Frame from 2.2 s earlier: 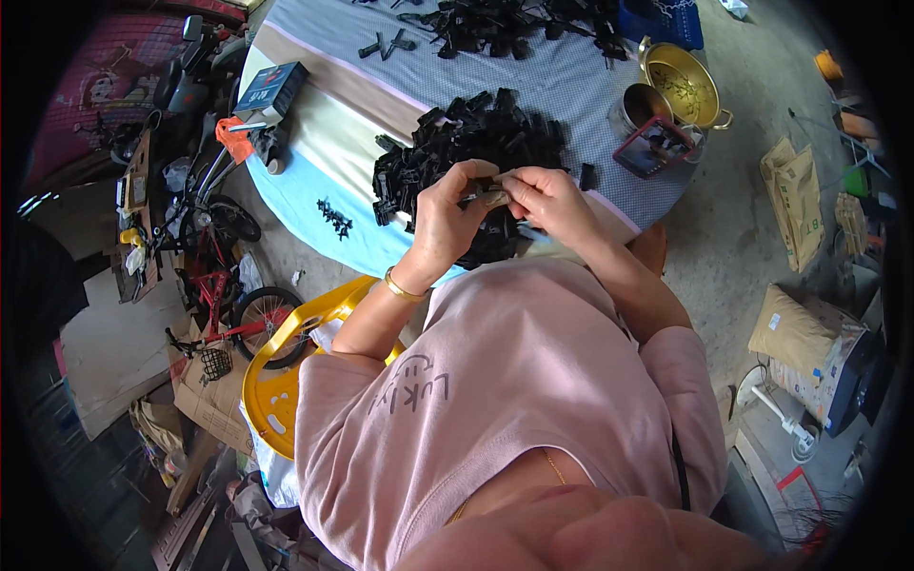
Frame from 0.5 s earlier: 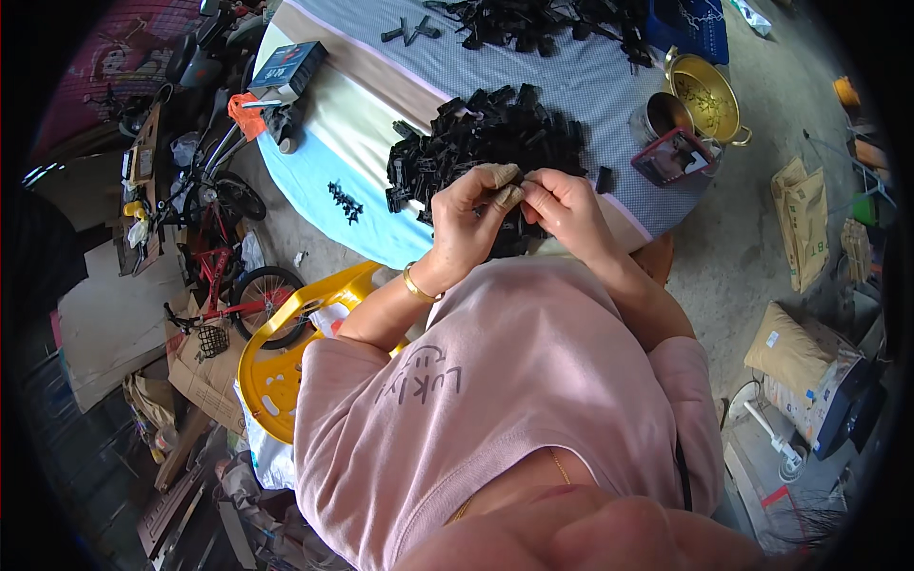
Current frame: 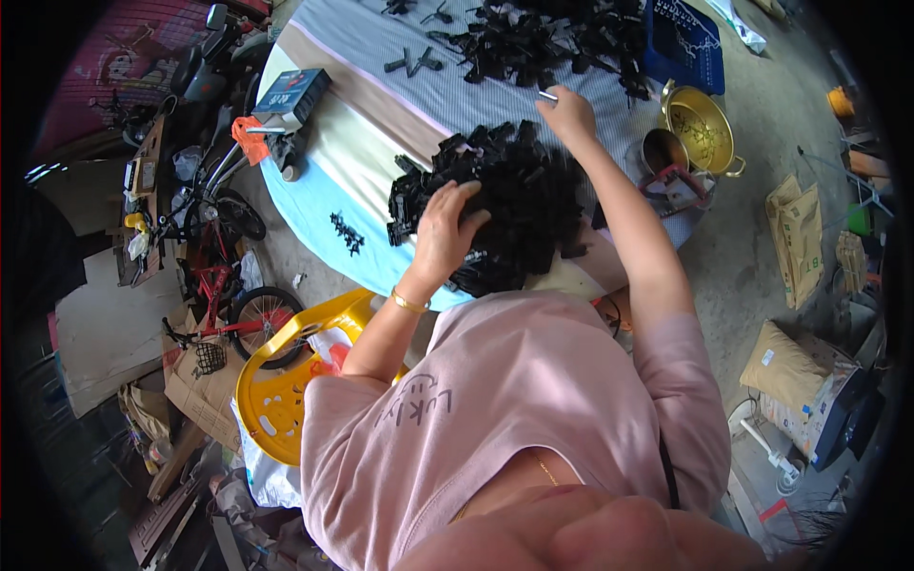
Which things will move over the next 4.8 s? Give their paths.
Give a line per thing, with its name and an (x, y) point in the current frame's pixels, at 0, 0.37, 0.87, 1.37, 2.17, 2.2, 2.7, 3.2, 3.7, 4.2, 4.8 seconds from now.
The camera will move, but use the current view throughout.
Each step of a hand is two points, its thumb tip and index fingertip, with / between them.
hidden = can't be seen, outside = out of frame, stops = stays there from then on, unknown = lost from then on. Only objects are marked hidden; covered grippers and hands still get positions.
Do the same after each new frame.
black plastic part on sprue: hidden (546, 86) (506, 199) (501, 209) (502, 222) (502, 223) (533, 216) (524, 243) (506, 223) (507, 208) hidden
left hand: (484, 216)/(476, 187) (487, 216)/(475, 182) (489, 182)/(514, 169) (513, 231)/(523, 191) (513, 231)/(509, 208) (512, 231)/(509, 210) (524, 245)/(522, 191) (521, 264)/(521, 245) (513, 233)/(510, 205) (504, 219)/(505, 200) (490, 229)/(484, 200)
right hand: (533, 103)/(547, 96) (544, 96)/(559, 92) (528, 205)/(519, 180) (542, 213)/(538, 195) (519, 221)/(506, 217) (519, 220)/(506, 217) (524, 226)/(530, 212) (531, 246)/(527, 232) (530, 225)/(525, 225) (516, 210)/(512, 217) (529, 72)/(527, 64)

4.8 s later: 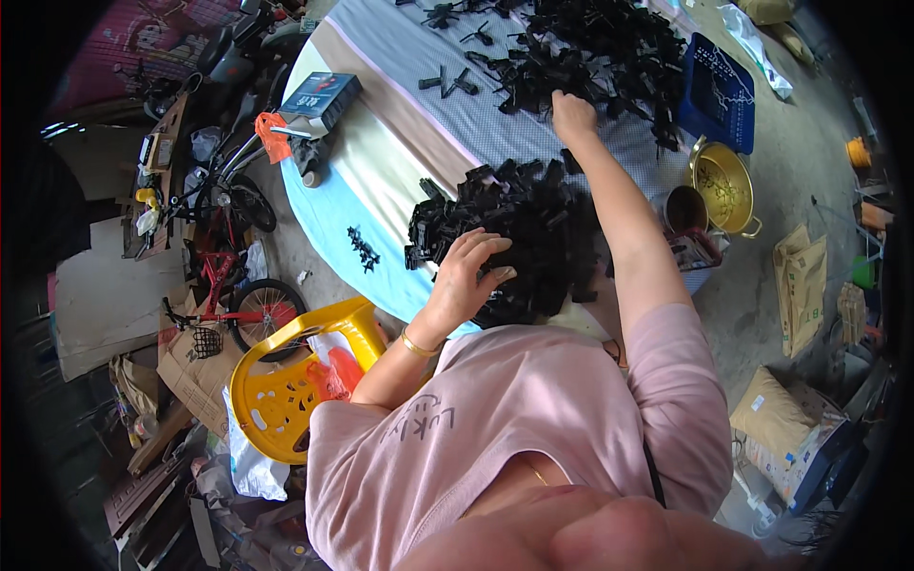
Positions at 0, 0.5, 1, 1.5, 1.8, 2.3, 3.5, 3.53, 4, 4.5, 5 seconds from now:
black plastic part on sprue: hidden (525, 236) (537, 258) (540, 294) (540, 296) (534, 272) (534, 279) (534, 281) (523, 273) (516, 274) hidden
left hand: (508, 273)/(505, 244) (513, 231)/(528, 216) (536, 268)/(546, 234) (520, 326)/(541, 271) (532, 309)/(536, 289) (534, 285)/(534, 259) (525, 276)/(540, 250) (528, 279)/(542, 252) (534, 289)/(530, 260) (529, 280)/(524, 268) (455, 138)/(439, 111)
right hand: (560, 106)/(559, 98) (539, 234)/(534, 215) (567, 278)/(570, 251) (547, 296)/(547, 276) (543, 307)/(541, 285) (548, 280)/(545, 281) (544, 300)/(550, 285) (542, 299)/(551, 283) (546, 281)/(533, 274) (533, 270)/(523, 271) (558, 274)/(551, 266)

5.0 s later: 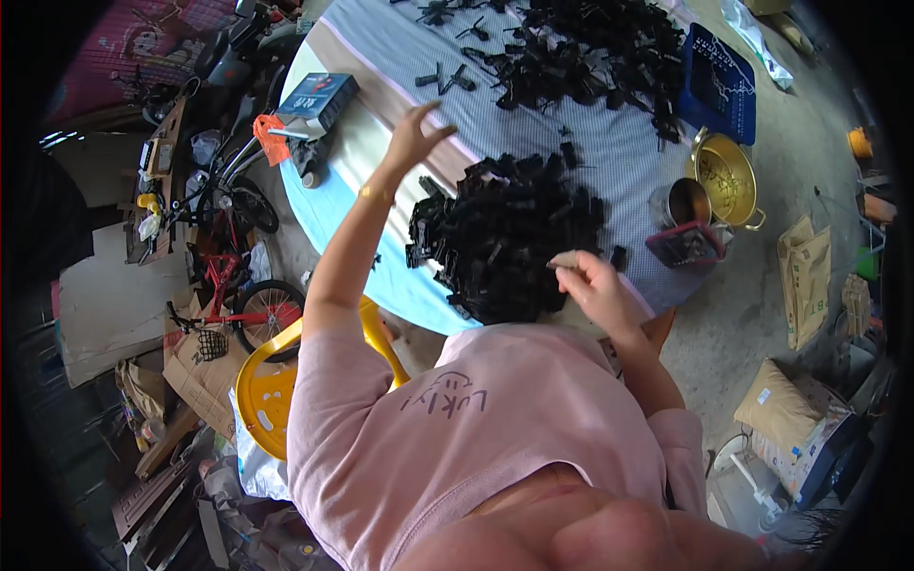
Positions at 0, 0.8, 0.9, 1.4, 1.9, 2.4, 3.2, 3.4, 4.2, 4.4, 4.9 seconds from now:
black plastic part on sprue: hidden hidden hidden (577, 258) (561, 290) (554, 290) (550, 290) (548, 296) (572, 320) (567, 325) (554, 297)
left hand: (457, 135)/(441, 108) (563, 144)/(552, 130) (568, 146)/(553, 133) (579, 279)/(592, 253) (559, 324)/(572, 260) (561, 308)/(559, 275) (556, 307)/(557, 275) (556, 304)/(556, 286) (544, 344)/(557, 296) (553, 343)/(558, 324) (552, 309)/(551, 280)
right hand: (561, 271)/(554, 263) (565, 286)/(561, 279) (573, 285)/(571, 275) (589, 260)/(594, 243) (559, 320)/(566, 310) (576, 296)/(567, 293) (566, 298)/(557, 300) (563, 296)/(554, 295) (584, 314)/(581, 298) (576, 322)/(572, 309) (570, 304)/(565, 305)

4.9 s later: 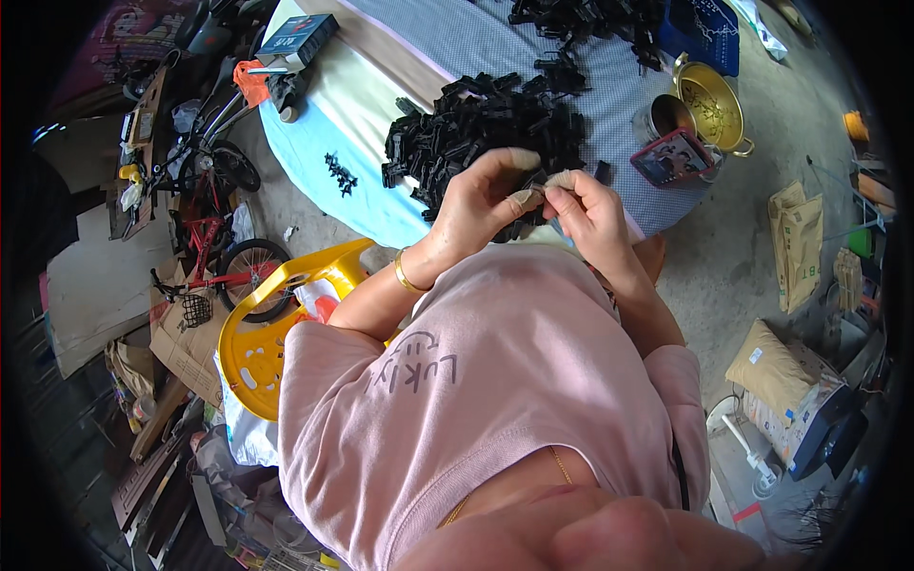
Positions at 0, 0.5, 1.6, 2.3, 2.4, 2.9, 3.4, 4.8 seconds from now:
black plastic part on sprue: hidden hidden (522, 148) (508, 162) (510, 164) (515, 178) (543, 176) (527, 174)
left hand: (532, 196)/(530, 168) (524, 197)/(527, 179) (530, 184)/(533, 124) (525, 179)/(524, 152) (525, 179)/(523, 153) (518, 183)/(522, 167) (533, 224)/(543, 153) (524, 182)/(528, 160)
right hand: (552, 191)/(546, 193) (537, 188)/(533, 196) (529, 171)/(528, 163) (533, 171)/(522, 168) (532, 170)/(521, 170) (533, 176)/(523, 179) (541, 191)/(544, 173) (534, 177)/(530, 183)

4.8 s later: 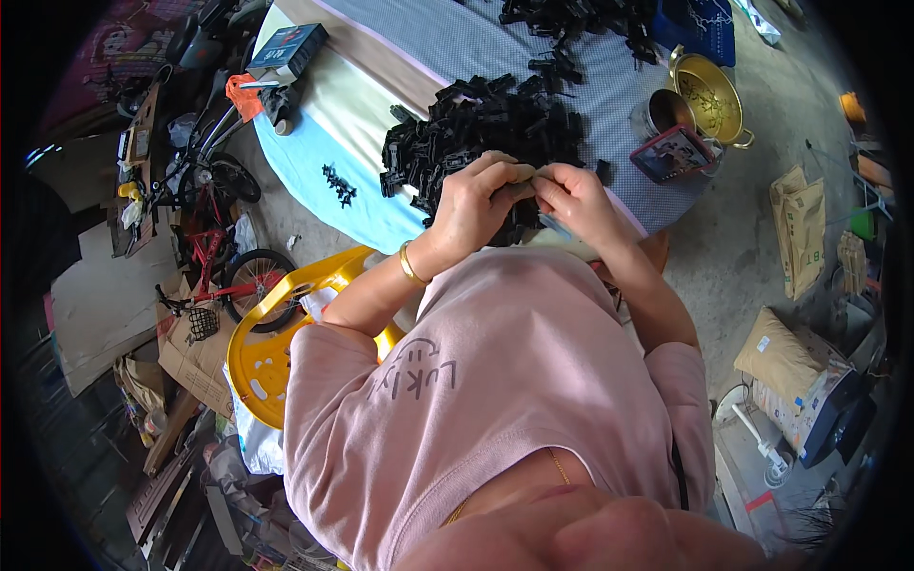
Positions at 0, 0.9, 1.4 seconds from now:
black plastic part on sprue: hidden (531, 118) (515, 159)
left hand: (524, 189)/(526, 166) (490, 152)/(472, 111) (512, 180)/(527, 128)
right hand: (533, 182)/(529, 188) (537, 115)/(538, 109) (516, 190)/(519, 179)

